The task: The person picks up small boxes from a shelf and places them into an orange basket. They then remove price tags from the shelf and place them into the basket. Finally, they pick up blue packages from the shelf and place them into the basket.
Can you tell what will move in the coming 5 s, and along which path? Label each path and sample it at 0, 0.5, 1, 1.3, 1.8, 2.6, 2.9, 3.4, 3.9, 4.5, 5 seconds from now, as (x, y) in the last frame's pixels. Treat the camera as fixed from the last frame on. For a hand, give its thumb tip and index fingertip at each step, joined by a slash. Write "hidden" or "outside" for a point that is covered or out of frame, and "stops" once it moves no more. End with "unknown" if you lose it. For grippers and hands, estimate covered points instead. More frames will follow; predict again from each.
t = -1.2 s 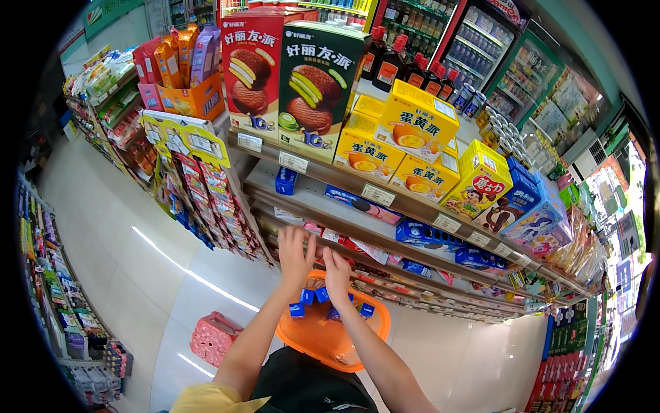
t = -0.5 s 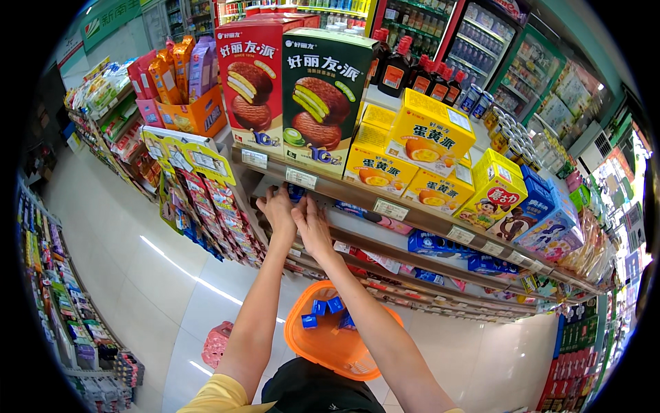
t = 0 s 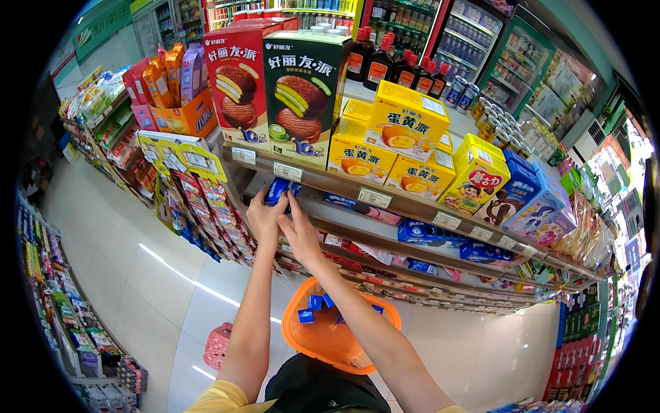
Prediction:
blue Oreo cookie box: (280, 192) (286, 244) (316, 300) (341, 321) (358, 346) (357, 346) (357, 342) (353, 342) (373, 349) stops
left hand: (283, 194)/(267, 188) (262, 263)/(254, 253) (298, 303)/(282, 284) (343, 328)/(337, 310) (350, 352)/(357, 348) (353, 361)/(364, 349) (355, 357)/(364, 343) (352, 357)/(360, 351) (388, 290)/(394, 277) (403, 240)/(400, 212) (409, 238)/(408, 211)
right hand: (279, 216)/(291, 192) (282, 270)/(290, 239) (333, 301)/(350, 282) (355, 325)/(358, 316) (361, 347)/(358, 337) (365, 348)/(362, 337) (365, 348)/(365, 337) (364, 349)/(362, 339) (399, 299)/(400, 285) (409, 256)/(419, 237) (415, 253)/(432, 233)

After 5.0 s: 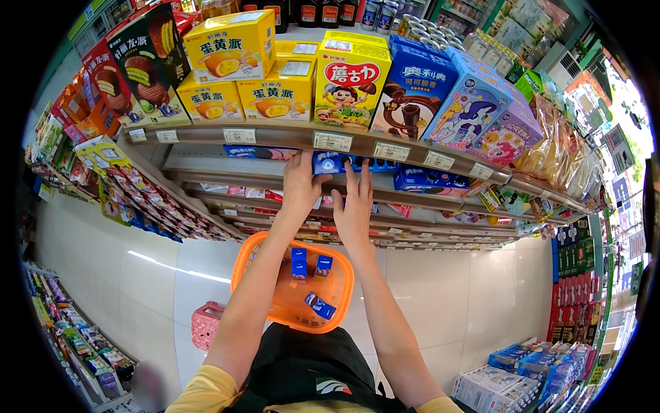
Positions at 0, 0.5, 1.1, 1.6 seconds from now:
blue Oreo box with a row of dark circles: (355, 164) (324, 170) (300, 231) (324, 272)
left hand: (326, 175)/(315, 145) (298, 181)/(283, 153) (310, 233)/(293, 199) (323, 289)/(327, 263)
right hand: (335, 191)/(348, 164) (339, 191)/(357, 168) (298, 260)/(314, 229) (314, 283)/(332, 259)

